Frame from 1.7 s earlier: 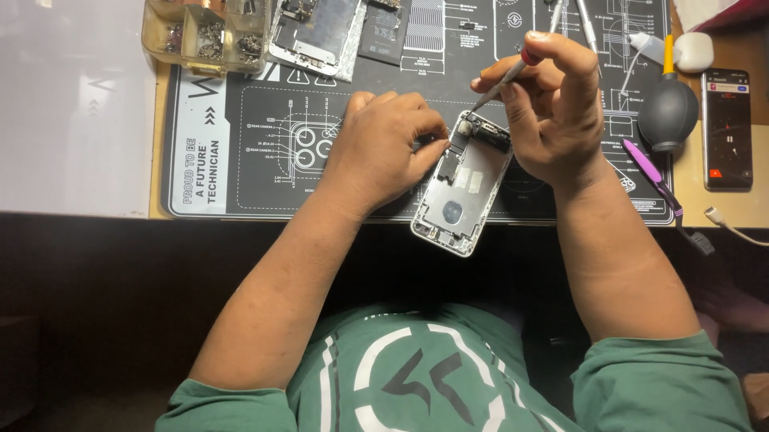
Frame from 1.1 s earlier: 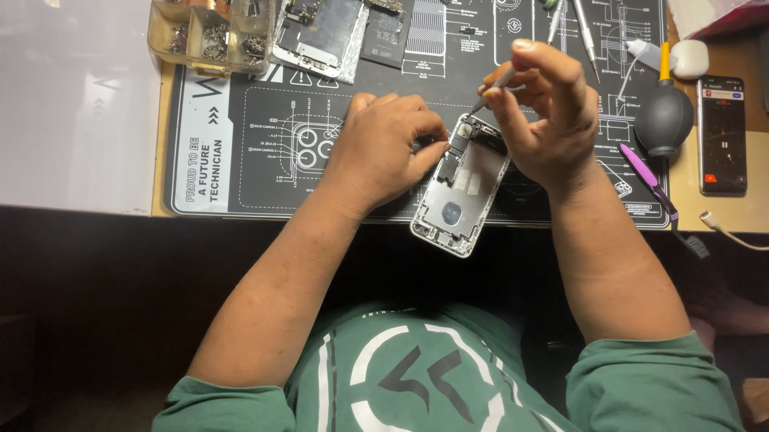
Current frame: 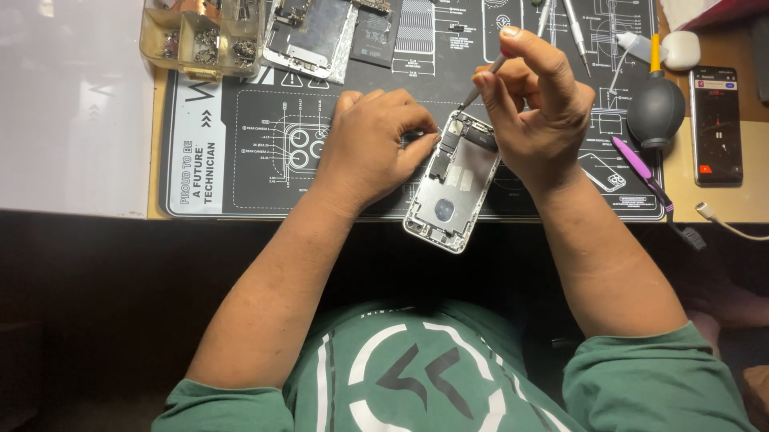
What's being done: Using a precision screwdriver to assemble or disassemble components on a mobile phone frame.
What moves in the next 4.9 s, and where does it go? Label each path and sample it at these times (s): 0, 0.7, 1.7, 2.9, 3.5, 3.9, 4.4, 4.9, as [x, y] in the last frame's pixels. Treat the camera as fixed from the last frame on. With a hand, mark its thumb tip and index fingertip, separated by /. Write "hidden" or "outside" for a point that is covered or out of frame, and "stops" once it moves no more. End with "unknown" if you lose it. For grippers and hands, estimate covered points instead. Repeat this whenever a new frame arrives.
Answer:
silver precision screwdriver with red cap: [485, 78] [518, 80] [502, 90] [519, 71] [508, 75] [496, 87] [486, 79] [488, 82]
left hand: [437, 136]/[430, 141] [436, 130]/[433, 133] [437, 131]/[431, 136] [443, 147]/[431, 141] stops
right hand: [482, 72]/[508, 38] [490, 93]/[500, 81] [472, 105]/[483, 90] [490, 78]/[502, 71] [479, 84]/[491, 79] [462, 98]/[474, 97] [456, 98]/[519, 32] [492, 85]/[513, 38]

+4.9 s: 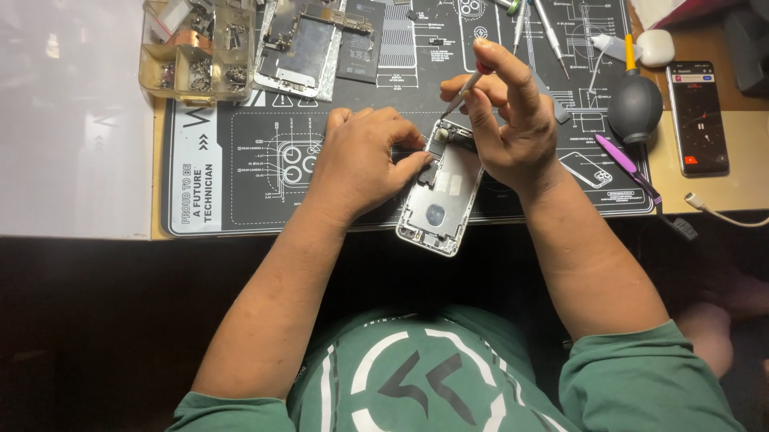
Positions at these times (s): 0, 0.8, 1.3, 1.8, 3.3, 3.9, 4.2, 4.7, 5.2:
left hand: [431, 158]/[418, 154] [430, 158]/[417, 155] [430, 158]/[417, 155] [430, 158]/[418, 154] [408, 134]/[419, 139] [437, 172]/[438, 159] [436, 173]/[448, 151] [439, 170]/[451, 150] [434, 170]/[435, 162]
right hand: [469, 93]/[482, 49] [463, 74]/[484, 39] [458, 80]/[478, 34] [460, 78]/[484, 33] [448, 108]/[489, 33] stops

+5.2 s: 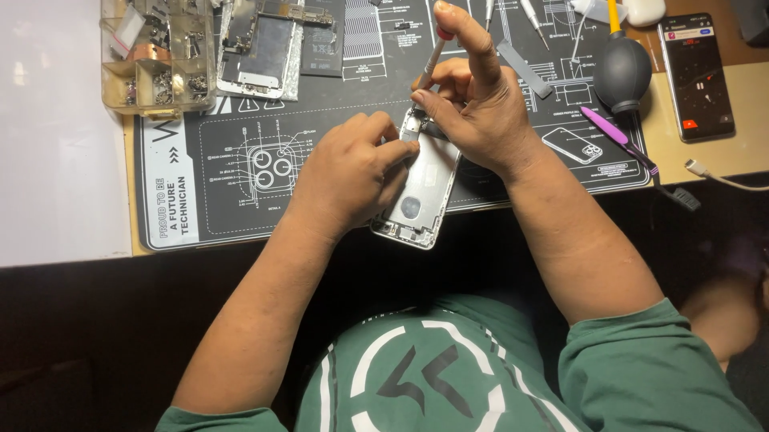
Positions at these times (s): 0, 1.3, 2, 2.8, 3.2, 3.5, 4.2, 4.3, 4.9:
silver precision screwdriver with red cap: [430, 65] [459, 67] [452, 73] [457, 68] [461, 73] [452, 78] stops
left hand: [409, 161]/[409, 154] [398, 158]/[406, 145] [398, 156]/[409, 134] [397, 156]/[399, 146] [397, 145]/[405, 126] [401, 141]/[402, 134] [401, 138]/[400, 139] [401, 138]/[400, 140] [402, 137]/[403, 133]
right hand: [417, 95]/[441, 17] [436, 80]/[441, 87] [429, 87]/[435, 94] [436, 80]/[438, 89] [441, 82]/[437, 87] [433, 90]/[427, 91] stops

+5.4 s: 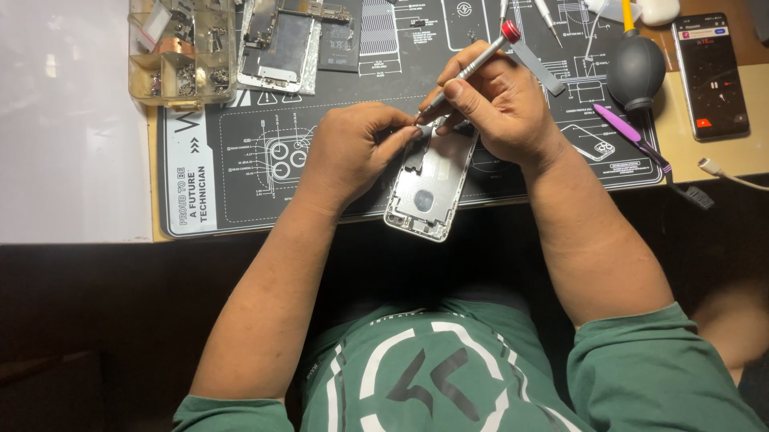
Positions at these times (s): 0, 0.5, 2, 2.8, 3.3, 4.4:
silver precision screwdriver with red cap: [467, 72] [467, 74] [493, 93] [478, 109] [475, 114] [475, 106]
right hand: [448, 86]/[442, 83] [448, 86]/[444, 83] [467, 98]/[473, 103] [455, 108]/[462, 118] [454, 112]/[459, 121] [453, 101]/[462, 119]

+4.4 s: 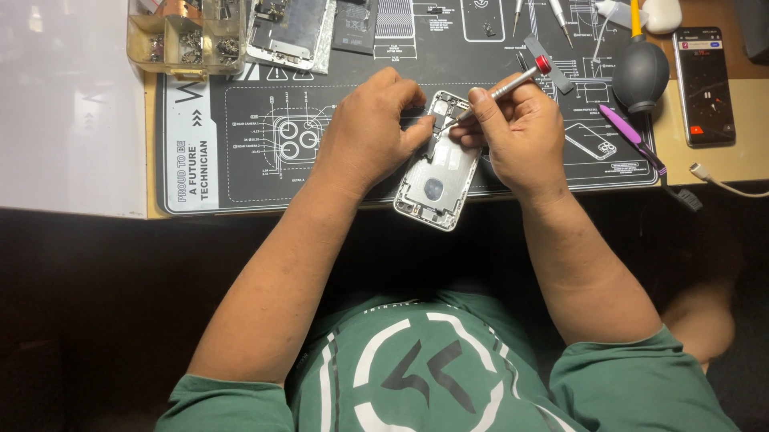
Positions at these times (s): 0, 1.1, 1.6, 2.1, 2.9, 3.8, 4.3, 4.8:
silver precision screwdriver with red cap: [494, 96] [492, 93] [495, 92] [497, 94] [458, 109] [454, 93] [459, 100] [460, 105]
right hand: [472, 90]/[478, 109] [470, 85]/[476, 105] [473, 82]/[478, 104] [471, 89]/[476, 108] [444, 121]/[440, 100] [447, 99]/[461, 60] [462, 94]/[471, 53] [456, 112]/[472, 66]

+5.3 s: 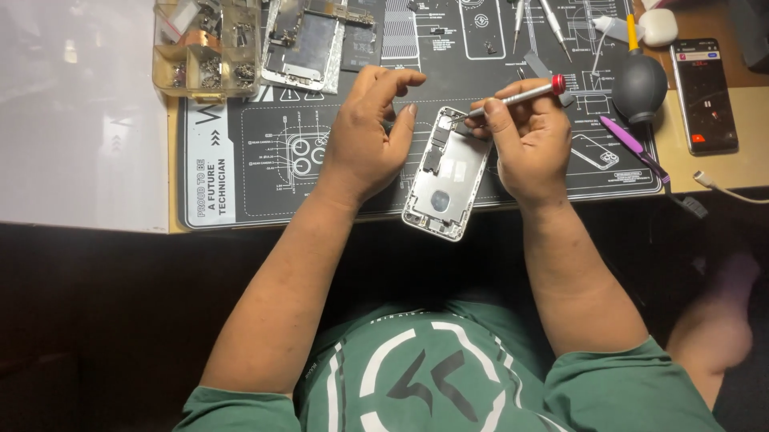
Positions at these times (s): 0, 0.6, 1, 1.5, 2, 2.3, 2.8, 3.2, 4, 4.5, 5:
left hand: [408, 110]/[425, 86] [434, 131]/[431, 124] [440, 137]/[438, 123] [438, 133]/[439, 127] [436, 134]/[438, 129] [437, 134]/[439, 130] [436, 133]/[440, 128] [437, 134]/[440, 130] [438, 135]/[437, 131] [440, 137]/[435, 133] [437, 138]/[435, 138]
right hand: [493, 101]/[501, 100] [500, 102]/[510, 98] [497, 112]/[506, 102] [489, 115]/[500, 105] stops

